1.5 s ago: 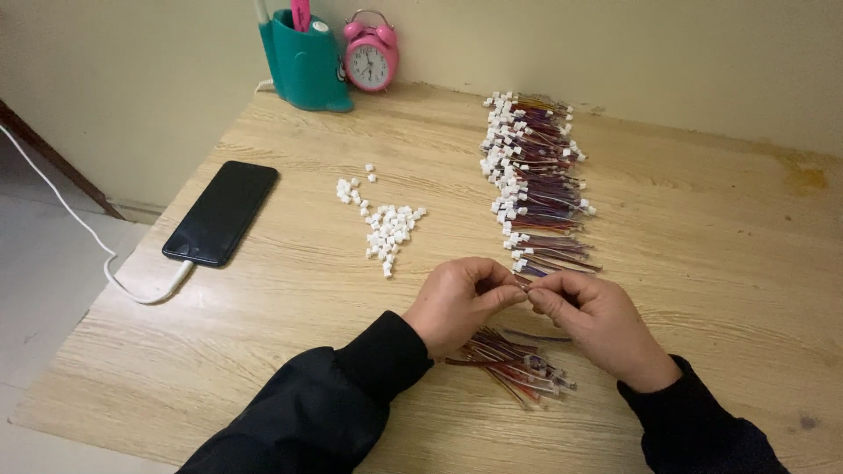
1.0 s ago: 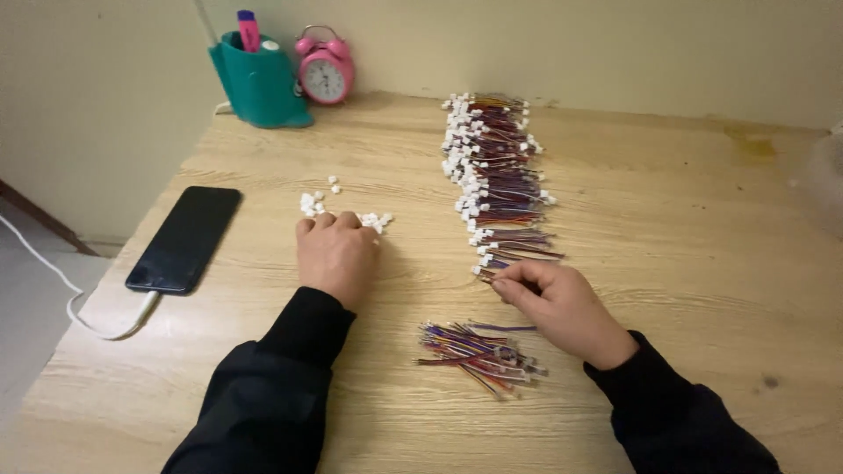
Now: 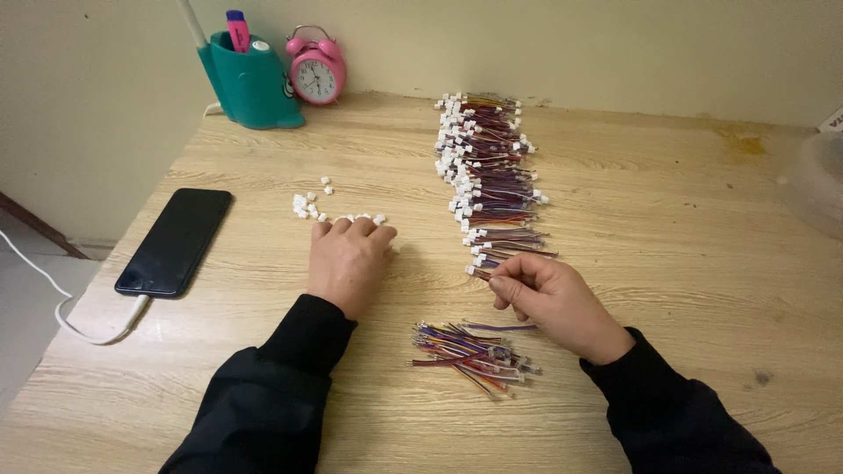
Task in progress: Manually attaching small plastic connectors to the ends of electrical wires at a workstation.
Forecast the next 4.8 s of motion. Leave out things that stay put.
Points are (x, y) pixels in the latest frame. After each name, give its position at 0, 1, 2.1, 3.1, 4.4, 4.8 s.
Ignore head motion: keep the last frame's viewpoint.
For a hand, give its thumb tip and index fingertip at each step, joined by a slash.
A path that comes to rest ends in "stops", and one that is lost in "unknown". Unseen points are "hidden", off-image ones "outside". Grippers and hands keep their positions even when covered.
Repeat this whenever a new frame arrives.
short dark wire pair: (487, 278) (485, 289) (485, 291) (484, 293) (486, 305) (484, 301)
small white plastic connector: hidden (465, 277) (470, 287) (469, 291) (473, 302) (472, 298)
left hand: (387, 253)/(391, 238) (457, 275)/(466, 267) (464, 284)/(472, 277) (465, 287)/(473, 283) (469, 294)/(479, 293) (467, 293)/(478, 289)
right hand: (495, 282)/(491, 284) (494, 293)/(489, 294) (494, 296)/(493, 300) (496, 298)/(495, 305) (489, 309)/(495, 320) (488, 307)/(493, 314)

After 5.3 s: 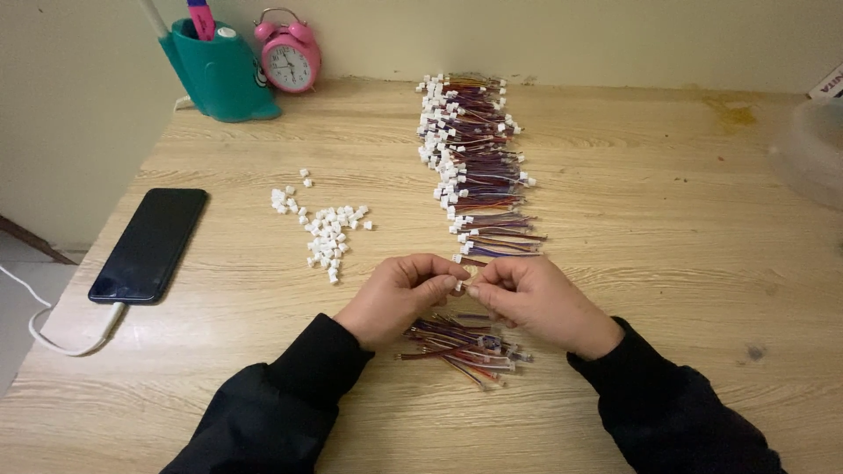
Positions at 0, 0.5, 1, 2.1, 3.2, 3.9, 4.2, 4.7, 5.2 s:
short dark wire pair: (469, 287) (487, 251) hidden hidden hidden hidden hidden hidden hidden
purple wire pair: (477, 316) (477, 316) (472, 317) (472, 275) (466, 265) (467, 271) (468, 271) (471, 276) (473, 277)
small white plastic connector: (458, 286) (470, 248) hidden hidden hidden hidden hidden hidden hidden
left hand: (454, 279)/(463, 273) (368, 232)/(373, 217) (373, 233)/(373, 236) (450, 273)/(456, 261) (453, 267)/(458, 255) (457, 267)/(464, 257) (450, 271)/(460, 260) (451, 272)/(460, 256) (454, 277)/(462, 268)
right hand: (475, 293)/(476, 297) (488, 254)/(489, 252) (484, 323)/(488, 312) (505, 286)/(509, 282) (482, 267)/(474, 273) (479, 272)/(471, 276) (479, 274)/(473, 279) (482, 274)/(475, 284) (483, 277)/(478, 285)

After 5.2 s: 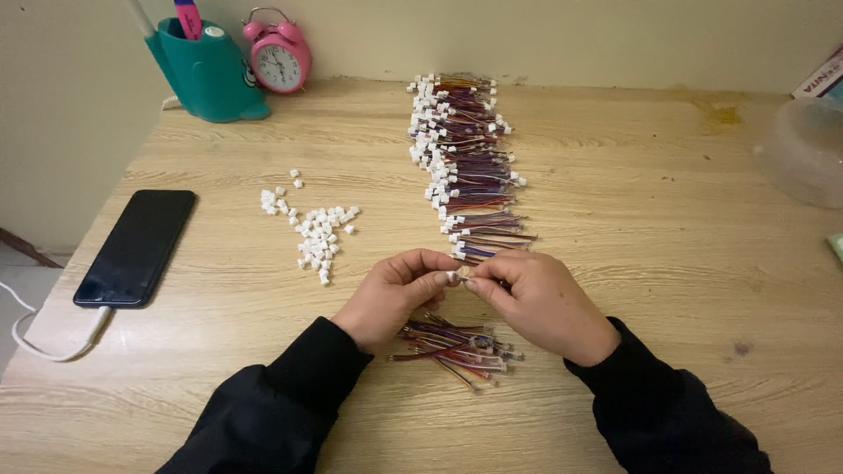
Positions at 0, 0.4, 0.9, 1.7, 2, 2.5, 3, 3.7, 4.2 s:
dark red wire pair: (421, 354) (421, 354) (421, 354) (421, 354) (429, 351) (462, 276) stops
left hand: (445, 277)/(453, 268) (451, 279)/(456, 269) (445, 270)/(451, 243) (441, 314)/(441, 303) (443, 312)/(437, 305) (427, 250)/(439, 273) (450, 276)/(450, 280) (450, 275)/(445, 266) (352, 236)/(353, 235)
right hand: (474, 277)/(470, 285) (473, 278)/(470, 289) (468, 270)/(459, 272) (453, 354)/(460, 332) (452, 349)/(468, 338) (496, 286)/(496, 288) (467, 283)/(460, 282) stops

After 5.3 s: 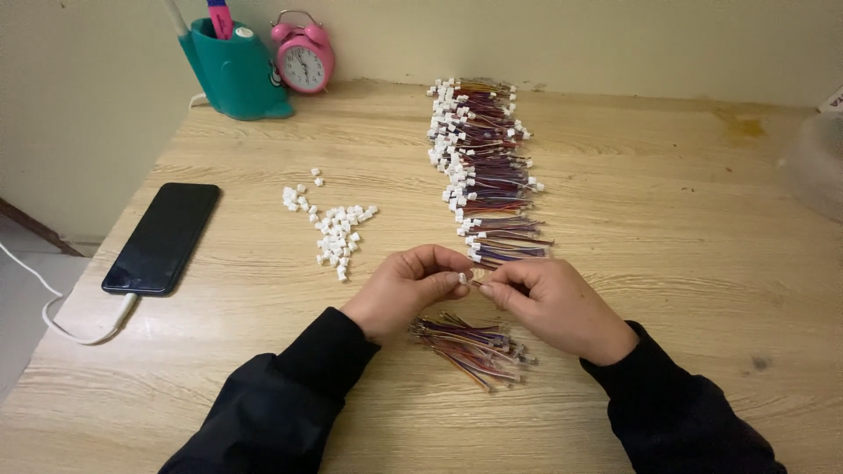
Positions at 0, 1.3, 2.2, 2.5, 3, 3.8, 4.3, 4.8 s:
dark red wire pair: (477, 283) (478, 288) (486, 263) hidden hidden hidden hidden hidden
brown wire pair: hidden hidden hidden hidden hidden (482, 291) (474, 266) (459, 267)
small white plastic connector: (462, 278) (465, 285) (470, 260) hidden hidden hidden hidden hidden
left hand: (458, 279)/(467, 265) (463, 286)/(468, 270) (443, 264)/(448, 241) (407, 239)/(417, 225) (463, 299)/(467, 292) (453, 284)/(455, 286) (461, 276)/(452, 240) (472, 274)/(465, 279)
right hand: (486, 284)/(483, 296) (484, 291)/(484, 304) (492, 265)/(485, 270) (502, 246)/(498, 235) (483, 333)/(490, 324) (508, 291)/(511, 298) (499, 282)/(495, 290) (480, 291)/(481, 297)

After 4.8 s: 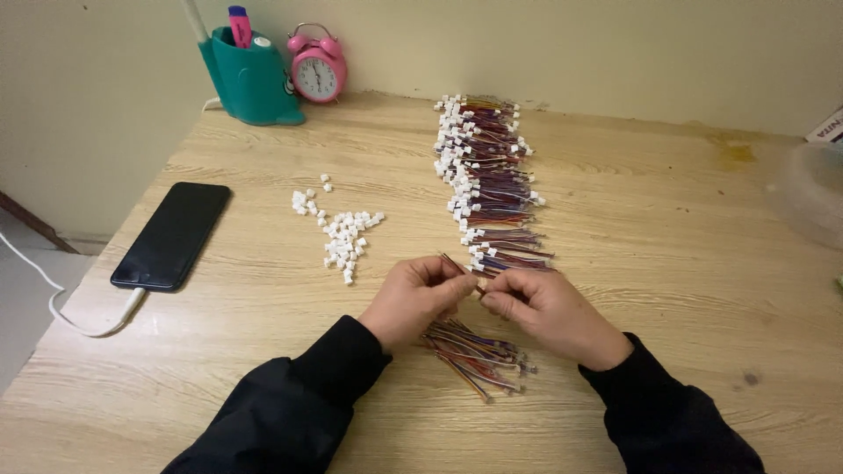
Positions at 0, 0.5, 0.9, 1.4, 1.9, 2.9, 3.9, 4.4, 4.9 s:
brown wire pair: (464, 274) (483, 276) (483, 277) (483, 279) (489, 273) (487, 276) (485, 280) stops
left hand: (476, 281)/(468, 286) (471, 271)/(468, 274) (480, 279)/(478, 273) (386, 215)/(382, 202) (408, 236)/(406, 227) (470, 291)/(470, 279) (458, 281)/(467, 266) stops
right hand: (483, 297)/(484, 304) (486, 279)/(476, 272) (486, 284)/(477, 286) (488, 285)/(486, 286) (497, 281)/(492, 281) (495, 275)/(489, 274) (500, 283)/(494, 286) (499, 286)/(494, 292) (501, 285)/(494, 293)

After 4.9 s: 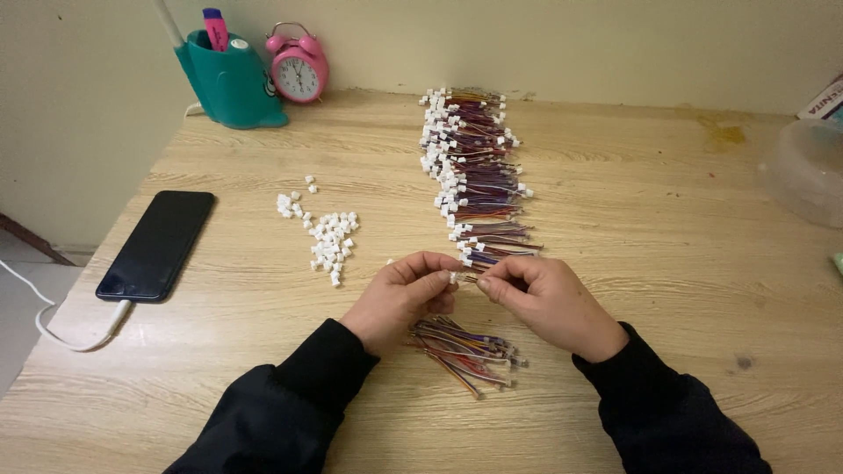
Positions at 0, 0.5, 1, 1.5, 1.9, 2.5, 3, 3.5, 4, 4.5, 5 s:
right hand: (488, 280)/(481, 288) (485, 283)/(481, 291) (484, 276)/(478, 278) (483, 279)/(477, 281) (483, 279)/(478, 282) (482, 280)/(480, 283) (483, 280)/(481, 285) (478, 281)/(473, 287) (474, 282)/(471, 283) stops

